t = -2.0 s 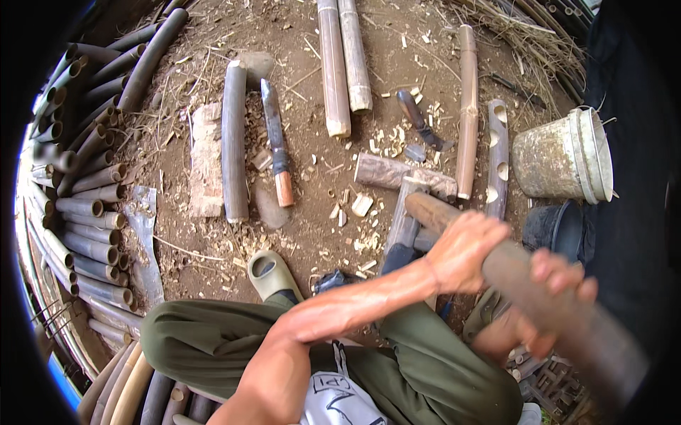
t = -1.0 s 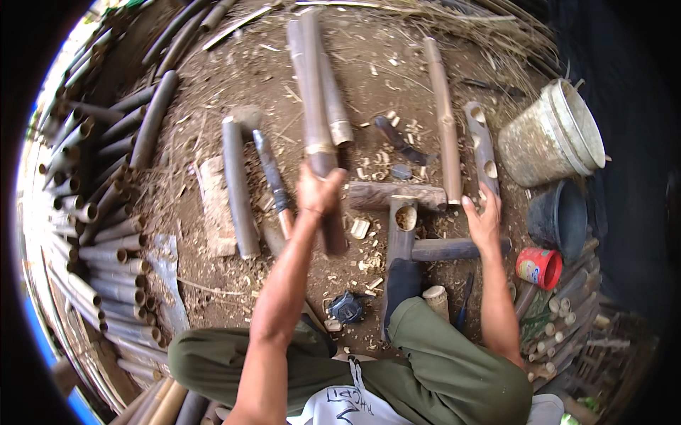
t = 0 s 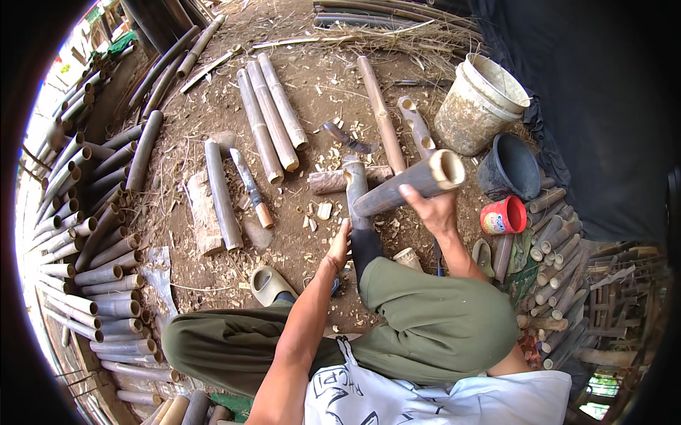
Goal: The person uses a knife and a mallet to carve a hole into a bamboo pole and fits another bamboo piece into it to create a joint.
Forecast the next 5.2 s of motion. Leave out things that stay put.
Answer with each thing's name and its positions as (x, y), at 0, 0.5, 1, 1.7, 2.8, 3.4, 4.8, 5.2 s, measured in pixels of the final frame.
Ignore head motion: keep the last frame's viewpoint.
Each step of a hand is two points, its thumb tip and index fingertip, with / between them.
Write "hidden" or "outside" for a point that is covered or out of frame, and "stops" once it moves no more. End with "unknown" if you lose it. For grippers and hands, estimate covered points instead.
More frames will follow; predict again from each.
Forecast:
short dark bamboo piece: (410, 186) (380, 173) (355, 158) (321, 143) (262, 176) stops
dark bamboo pole with carved hole: (359, 202) (359, 202) (359, 202) (359, 202) (361, 228) (465, 19) (355, 220) (368, 221)
left hand: (347, 219)/(351, 228) (415, 219)/(406, 174) (413, 216)/(410, 176) (455, 222)/(455, 191) (376, 232)/(349, 226) (472, 15)/(466, 15) (350, 241)/(363, 240) (374, 222)/(377, 196)
right hand: (408, 187)/(419, 170) (413, 209)/(421, 153) (410, 209)/(427, 150) (483, 222)/(476, 156) (395, 294)/(413, 273) (405, 314)/(425, 293) unknown

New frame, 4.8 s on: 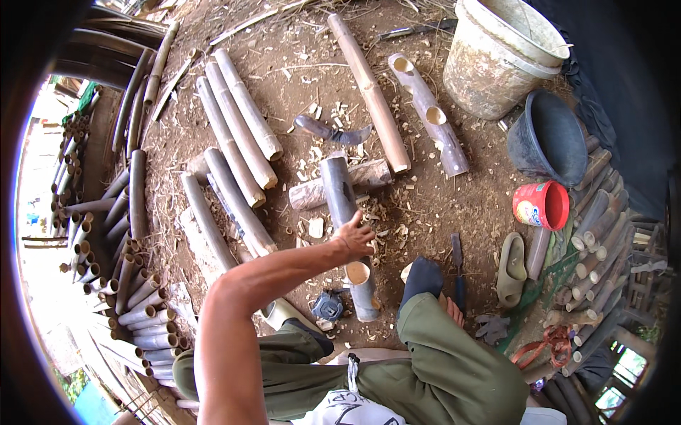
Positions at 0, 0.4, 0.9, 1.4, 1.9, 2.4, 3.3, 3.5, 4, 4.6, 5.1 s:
short dark bamboo piece: (238, 202) (238, 202) (238, 202) (244, 194) (244, 196) (225, 188) (215, 180) (217, 175) stops
short grey bamboo piece: (206, 225) (206, 225) (206, 225) (206, 225) (206, 225) (206, 225) (206, 225) (206, 225) (207, 226) (228, 210) (283, 208)
dark bamboo pole with carved hole: (350, 236) (358, 247) (363, 247) (347, 224) stops
machete with orange wooden handle: (229, 210) (229, 210) (229, 210) (229, 210) (222, 209) (481, 192) (420, 200) (409, 203) (410, 205) (392, 212) (392, 212)
left hand: (352, 254)/(369, 249) (373, 235)/(373, 203) (369, 212)/(351, 206) (270, 209)/(266, 213) (242, 230)/(248, 239) (269, 215)/(249, 197) (257, 239)/(235, 226) (269, 221)/(252, 209) (238, 214)/(215, 210) (240, 215)/(248, 204) (317, 220)/(301, 183)

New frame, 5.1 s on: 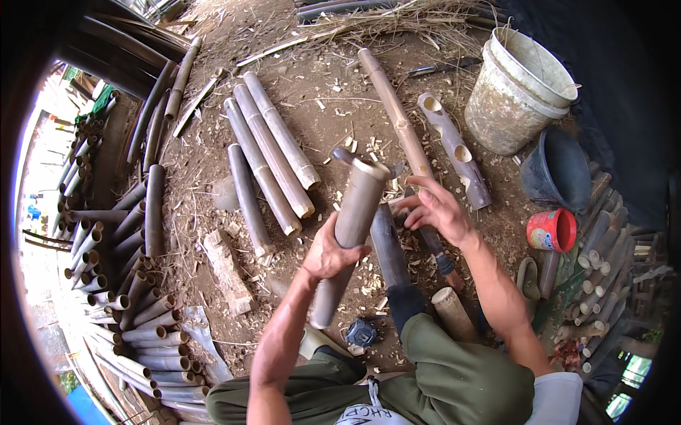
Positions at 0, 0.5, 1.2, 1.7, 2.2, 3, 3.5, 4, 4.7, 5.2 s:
short grey bamboo piece: (347, 239) (317, 217) (337, 261) (332, 262) (334, 273) (281, 207) (242, 205) stops
machete with orange wooden handle: (434, 246) (431, 232) (472, 228) (472, 227) (458, 231) (466, 215) (361, 203) (335, 221) (340, 234) (344, 234)
pale wooden mallet: (454, 316) (454, 316) (454, 316) (454, 316) (454, 316) (454, 316) (454, 316) (456, 315) (439, 188) (449, 168)
left hand: (369, 251)/(350, 215) (351, 232)/(321, 216) (371, 292)/(312, 256) (363, 289)/(305, 255) (370, 295)/(310, 262) (296, 201)/(267, 208) (373, 224)/(375, 230) (319, 239)/(307, 236) (330, 243)/(309, 245) (329, 244)/(311, 244)
right hand: (418, 199)/(410, 186) (437, 260)/(446, 244) (467, 252)/(468, 237) (469, 249)/(469, 235) (480, 240)/(479, 234) (493, 244)/(488, 210) (402, 261)/(428, 214) (459, 346)/(476, 322) (461, 259)/(469, 197) (436, 224)/(450, 171)

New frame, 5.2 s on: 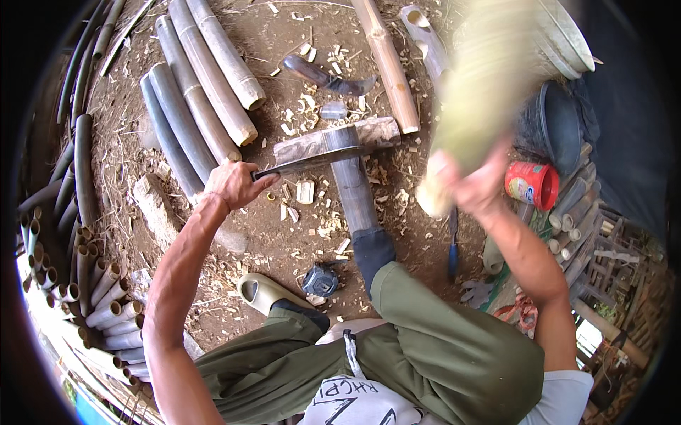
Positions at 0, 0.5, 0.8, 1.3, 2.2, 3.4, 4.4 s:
machete with orange wooden handle: (293, 166) (291, 168) (292, 168) (291, 165) (299, 210) (296, 209) (299, 202)
pale wooden mallet: (479, 96) (377, 158) (539, 110) (573, 148) (472, 165) (398, 225) (419, 285)
left hand: (274, 180)/(252, 180) (275, 182)/(251, 181) (278, 182)/(257, 177) (278, 179)/(250, 183) (274, 227)/(263, 224) (269, 224)/(260, 220) (273, 215)/(265, 210)
right hand: (425, 164)/(452, 97) (419, 188)/(425, 134) (441, 163)/(487, 101) (526, 168)/(550, 123) (477, 211)/(476, 155) (428, 211)/(401, 201) (427, 230)/(409, 228)

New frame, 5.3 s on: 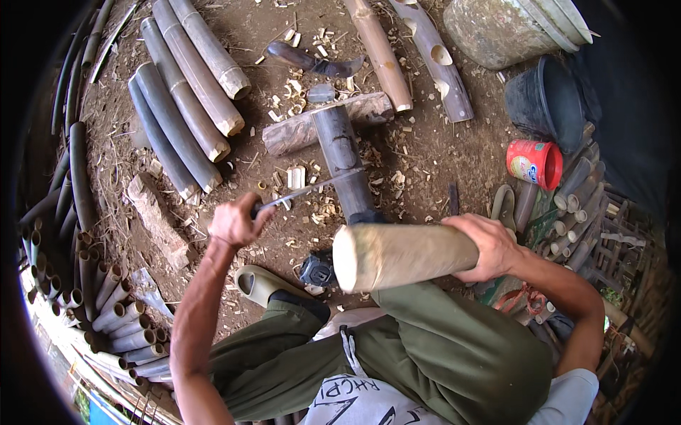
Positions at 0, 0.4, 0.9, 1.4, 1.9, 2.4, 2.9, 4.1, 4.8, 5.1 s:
machete with orange wooden handle: (289, 195) (279, 146) (278, 153) (278, 156) (295, 204) (286, 185) (176, 132) (181, 109) stops
pale wooden mallet: (410, 255) (476, 112) (407, 80) (360, 113) (411, 88) (385, 213) (406, 215) (393, 172) stops
curved carving knife with dark handle: (314, 64) (314, 64) (314, 64) (314, 64) (314, 64) (314, 64) (314, 64) (445, 156) (348, 153) (373, 169)
left hand: (274, 207)/(256, 204) (256, 159)/(226, 170) (259, 163)/(233, 172) (265, 165)/(236, 179) (269, 221)/(259, 209) (263, 201)/(252, 194) (193, 124)/(186, 139) (412, 208)/(394, 201) (352, 155)/(371, 149) (366, 165)/(386, 160)
right hand: (460, 268)/(448, 220) (493, 199)/(489, 128) (417, 142)/(448, 69) (400, 161)/(409, 92) (425, 157)/(443, 71) (424, 189)/(389, 173) (424, 236)/(435, 210) (431, 179)/(423, 149) (377, 167)/(382, 167) (399, 183)/(394, 169)

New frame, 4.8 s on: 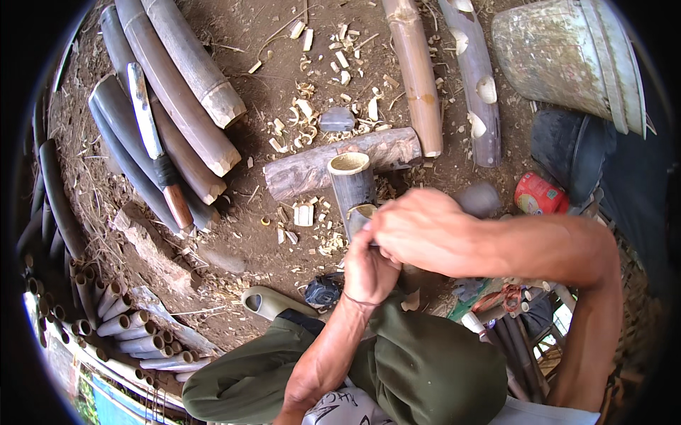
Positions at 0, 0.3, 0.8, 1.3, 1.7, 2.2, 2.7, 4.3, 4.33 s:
curved carving knife with dark handle: (367, 226) (390, 240) (388, 241) (364, 228) (346, 260) (364, 255) (381, 250) (356, 259) (358, 260)
left hand: (368, 218)/(387, 205) (381, 224)/(401, 213) (387, 239)/(390, 242) (366, 234)/(390, 226) (350, 296)/(337, 278) (345, 242)/(337, 248) (378, 299)/(360, 268) (339, 293)/(318, 288) (343, 309)/(317, 298)
right hand: (395, 242)/(400, 240) (413, 247)/(409, 229) (394, 261)/(390, 233) (388, 233)/(400, 227) (338, 260)/(341, 270) (363, 215)/(344, 218) (372, 247)/(363, 255) (359, 260)/(342, 253) (356, 274)/(341, 259)

